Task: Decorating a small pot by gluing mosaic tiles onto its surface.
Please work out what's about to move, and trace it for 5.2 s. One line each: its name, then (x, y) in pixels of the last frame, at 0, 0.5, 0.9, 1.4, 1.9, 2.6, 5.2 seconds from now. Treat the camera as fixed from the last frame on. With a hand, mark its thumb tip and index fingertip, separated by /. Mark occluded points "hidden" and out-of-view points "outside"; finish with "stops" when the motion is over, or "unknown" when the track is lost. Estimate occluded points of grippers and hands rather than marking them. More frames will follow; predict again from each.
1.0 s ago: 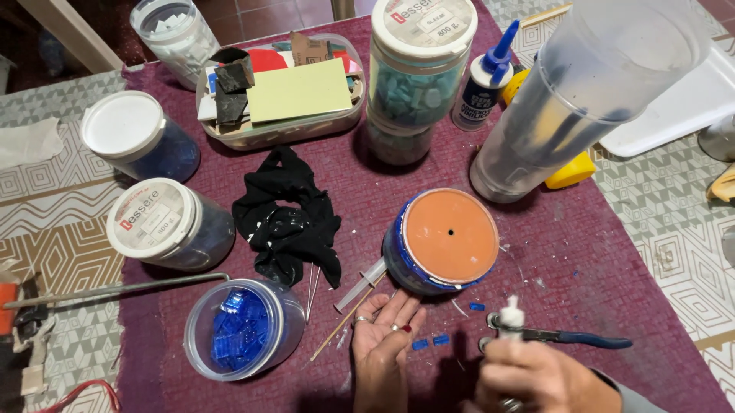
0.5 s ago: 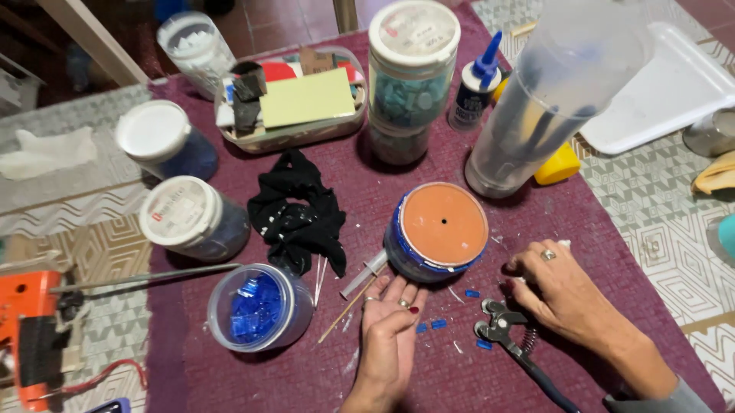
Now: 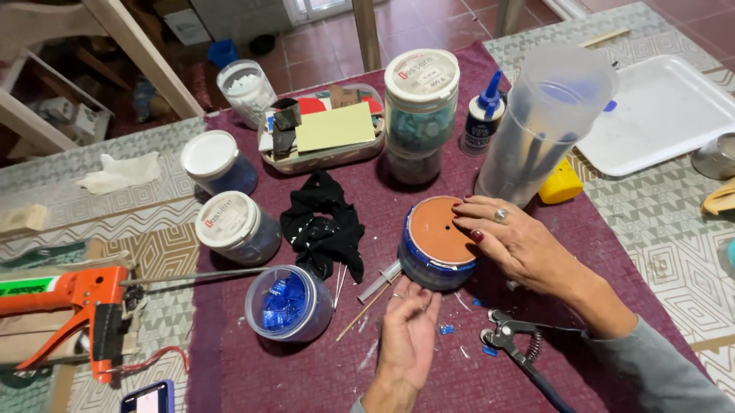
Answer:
terracotta pot with blue mosaic bands: (440, 243) (452, 235) (448, 224) (419, 225) (395, 262) (414, 275) hidden
small blue mosaic tile: (447, 329) (447, 329) (447, 329) (447, 329) (440, 327) hidden (492, 285)
left hand: (418, 298)/(422, 262) (375, 258)/(436, 235) (387, 230)/(434, 204) (314, 251)/(402, 197) (298, 308)/(376, 242) (339, 324)/(404, 260) unknown
right hand: (479, 236)/(458, 223) (505, 214)/(475, 208) (513, 203)/(478, 199) (513, 235)/(489, 215) (439, 337)/(437, 322) (484, 348)/(477, 327) (488, 278)/(494, 269)

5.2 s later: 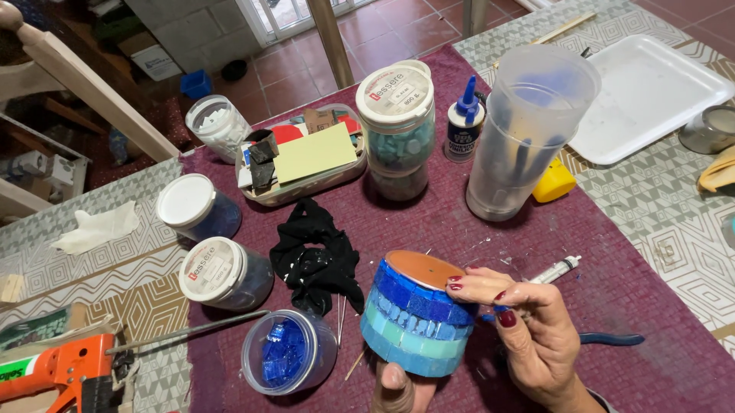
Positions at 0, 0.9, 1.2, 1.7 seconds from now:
small blue mosaic tile: (502, 307) (473, 303) stops
right hand: (499, 314)/(503, 303) (481, 311)/(480, 301) (476, 310)/(472, 299) (471, 318)/(470, 299)

